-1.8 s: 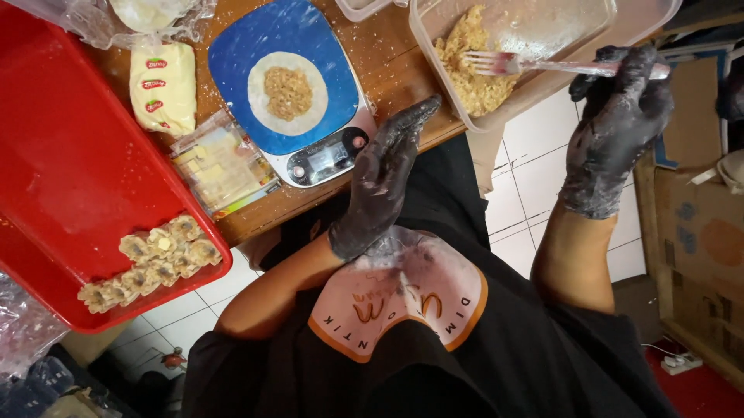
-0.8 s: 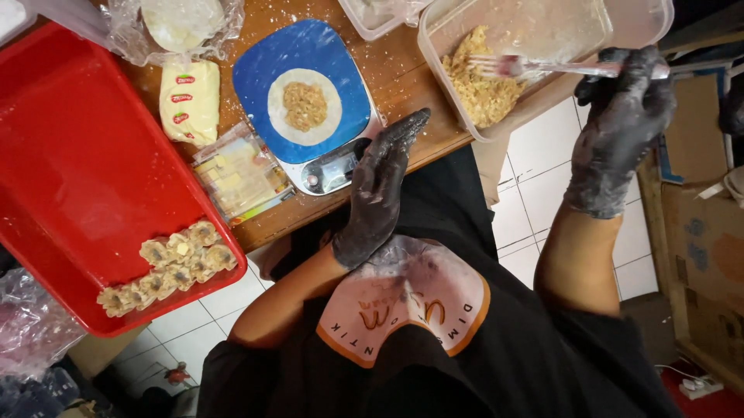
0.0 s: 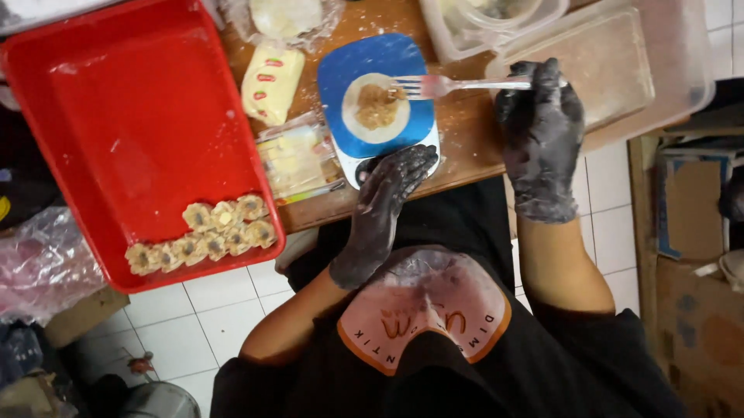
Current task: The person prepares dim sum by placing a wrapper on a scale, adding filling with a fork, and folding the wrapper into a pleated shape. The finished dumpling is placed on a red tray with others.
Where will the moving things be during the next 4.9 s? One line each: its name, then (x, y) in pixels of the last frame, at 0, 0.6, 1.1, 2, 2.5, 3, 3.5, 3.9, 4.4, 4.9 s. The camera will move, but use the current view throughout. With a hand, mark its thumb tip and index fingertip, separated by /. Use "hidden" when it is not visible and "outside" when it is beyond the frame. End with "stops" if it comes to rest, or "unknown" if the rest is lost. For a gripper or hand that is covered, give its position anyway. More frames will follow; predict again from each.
metal fork: (479, 85) (444, 103) (455, 143) (469, 126) (579, 145) (551, 152) (533, 166) stops
round dumpling wrapper with filling: (375, 108) (375, 108) (375, 108) (375, 108) (375, 108) (375, 108) (375, 108) (375, 108) (369, 111) (373, 123)
left hand: (398, 171)/(416, 153) (299, 153)/(312, 125) (309, 141)/(315, 117) (315, 155)/(321, 131) (441, 178)/(456, 147) (486, 199)/(496, 183) (367, 150)/(373, 122) (292, 163)/(292, 136) (292, 156)/(307, 126) (299, 153)/(309, 124)
right hand: (556, 66)/(522, 73) (491, 92)/(469, 95) (503, 165)/(486, 159) (518, 140)/(501, 134) (660, 182)/(625, 168) (570, 159)/(561, 153) (430, 182)/(424, 152) (399, 77)/(388, 65) (362, 75)/(377, 84) (358, 100)/(364, 102)

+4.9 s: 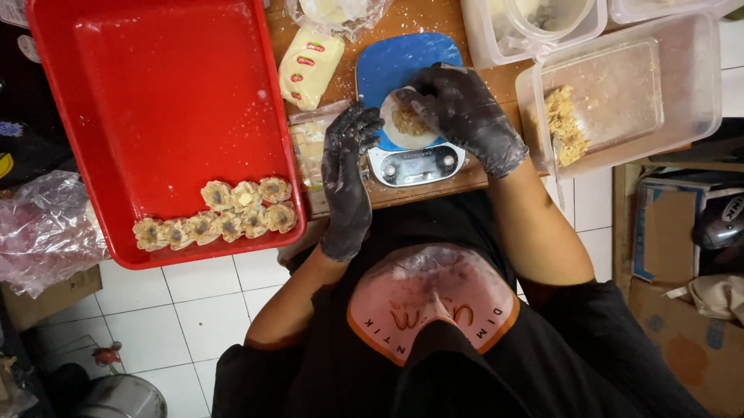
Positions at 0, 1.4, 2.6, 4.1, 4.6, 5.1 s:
metal fork: (557, 174) (557, 174) (613, 139) (542, 140) (488, 161) (542, 109)
round dumpling wrapper with filling: (410, 117) (481, 151) (468, 148) (417, 102) (408, 104) (456, 159)
left hand: (348, 137)/(359, 110) (465, 120)/(504, 110) (443, 116)/(486, 107) (369, 112)/(390, 82) (356, 106)/(402, 81) (425, 156)/(417, 112)
right hand: (403, 93)/(406, 96) (601, 180)/(595, 148) (629, 122)/(608, 129) (548, 132)/(554, 137) (488, 168)/(490, 158) (572, 78)/(589, 90)

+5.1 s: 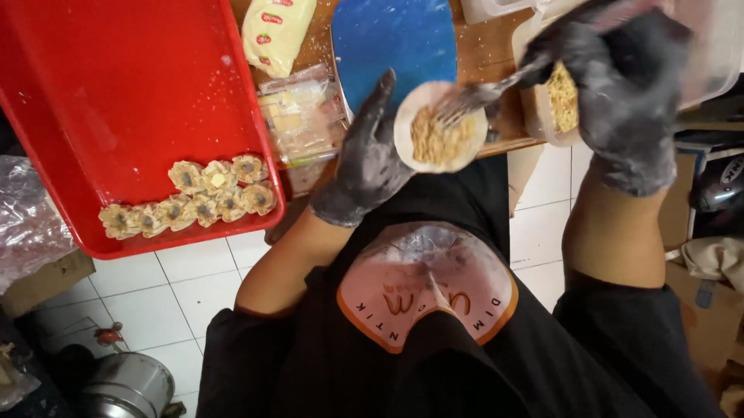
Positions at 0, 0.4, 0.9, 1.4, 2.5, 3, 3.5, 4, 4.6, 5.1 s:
metal fork: (535, 67) (533, 76) (535, 68) (554, 50) (531, 90) (403, 129) (443, 150) (591, 128) (633, 129) (615, 146)
round dumpling wrapper with filling: (441, 128) (440, 147) (442, 147) (427, 124) (377, 69) (368, 67) (361, 58) (442, 85) (490, 92) (422, 89)
left hand: (406, 125)/(394, 75) (406, 129)/(411, 91) (412, 132)/(410, 86) (428, 156)/(385, 86) (318, 65)/(358, 32) (346, 82)/(344, 35) (303, 72)/(319, 37) (396, 59)/(458, 35) (453, 60)/(509, 44) (373, 91)/(373, 59)
right hand: (570, 27)/(588, 41) (537, 44)/(532, 56) (556, 14)/(537, 51) outside/(616, 24) (541, 82)/(531, 93) (417, 150)/(407, 134) (436, 163)/(438, 148) (678, 146)/(637, 136) (680, 117)/(705, 110) (481, 123)/(482, 115)

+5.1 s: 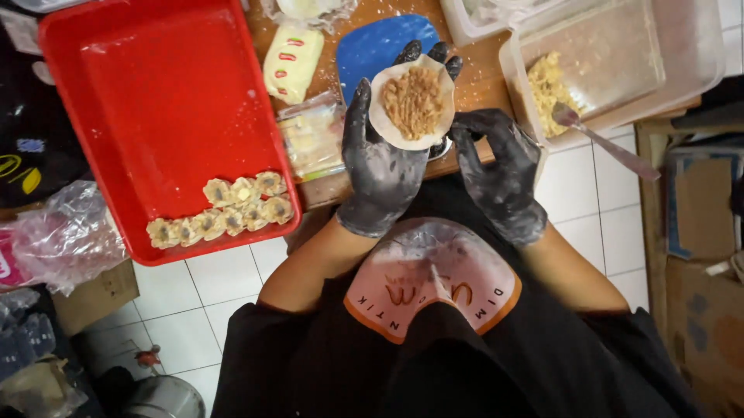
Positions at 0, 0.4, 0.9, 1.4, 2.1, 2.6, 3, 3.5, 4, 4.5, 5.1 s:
round dumpling wrapper with filling: (412, 103) (409, 93) (393, 95) (393, 108) (349, 105) (349, 103) (353, 110) (366, 118) (382, 105) (397, 89) (397, 89)
left hand: (370, 108)/(369, 82) (426, 115)/(364, 75) (413, 128)/(355, 80) (396, 128)/(349, 86) (297, 91)/(354, 57) (305, 91)/(333, 64) (307, 94)/(356, 66) (355, 124)/(342, 91) (329, 93)/(364, 64) (314, 116)/(315, 87) (370, 97)/(409, 53)
right hand: (459, 126)/(459, 119) (440, 111)/(448, 97) (419, 101)/(416, 98) (419, 100)/(424, 85) (469, 101)/(456, 89) (442, 146)/(430, 122) (449, 116)/(447, 95) (392, 108)/(389, 93) (408, 96)/(406, 94) (463, 75)/(454, 63) (579, 167)/(559, 163)

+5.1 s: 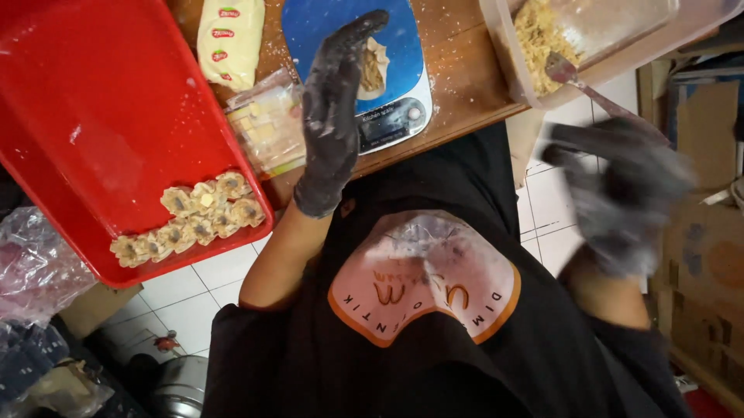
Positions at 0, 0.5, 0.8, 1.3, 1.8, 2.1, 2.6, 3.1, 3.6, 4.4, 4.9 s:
metal fork: (607, 102) (607, 102) (607, 102) (607, 102) (607, 102) (614, 104) outside (676, 103) (676, 104) (625, 104) (586, 89)
round dumpling wrapper with filling: (370, 70) (370, 70) (353, 58) (363, 73) (445, 82) (485, 89) (498, 78) (486, 79) (478, 75) (475, 97) (474, 92)
left hand: (321, 89)/(362, 26) (268, 102)/(284, 70) (283, 84)/(304, 54) (298, 69)/(341, 37) (422, 74)/(454, 42) (469, 77)/(495, 56) (484, 67)/(501, 48) (476, 60)/(502, 34) (455, 64)/(475, 41) (484, 126)/(462, 68) (490, 120)/(459, 59)
right hand: (577, 151)/(554, 145) (389, 42)/(378, 25) (368, 43)/(376, 44) (400, 51)/(404, 63) outside/(719, 122) (598, 119)/(621, 84) outside (717, 91)/(698, 93) (726, 90)/(694, 97) (670, 79)/(648, 74) (638, 76)/(630, 66)

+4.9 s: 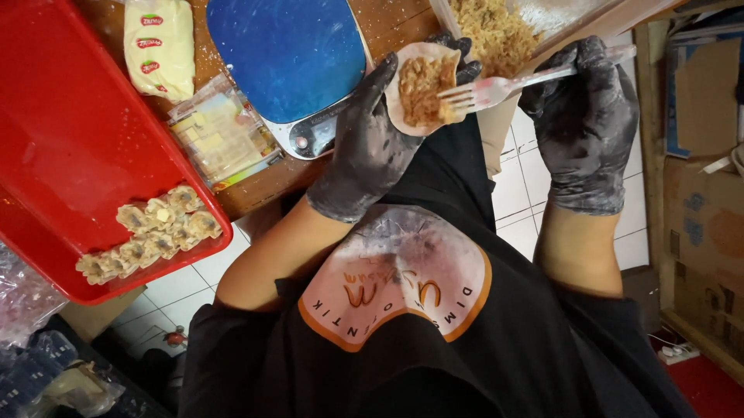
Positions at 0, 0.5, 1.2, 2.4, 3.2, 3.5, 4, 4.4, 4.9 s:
metal fork: (541, 77) (577, 87) (550, 98) (615, 35) (638, 25) (609, 80) (561, 89) (534, 76) (586, 49)
round dumpling wrapper with filling: (422, 88) (432, 100) (422, 88) (418, 99) (426, 101) (430, 104) (432, 107) (433, 105) (400, 89)
left hand: (438, 120)/(394, 59) (442, 129)/(408, 74) (429, 112)/(394, 68) (426, 128)/(394, 70) (426, 133)/(401, 75) (425, 121)/(411, 77) (432, 125)/(409, 73) (400, 80)/(433, 61) (364, 59)/(401, 36)
right hand: (593, 61)/(584, 50) (629, 59)/(595, 84) (585, 73)/(567, 91) (632, 37)/(664, 32) (722, 13)/(699, 17) (670, 52)/(636, 73) (610, 68)/(587, 70) (589, 41)/(565, 79) (641, 22)/(629, 39)

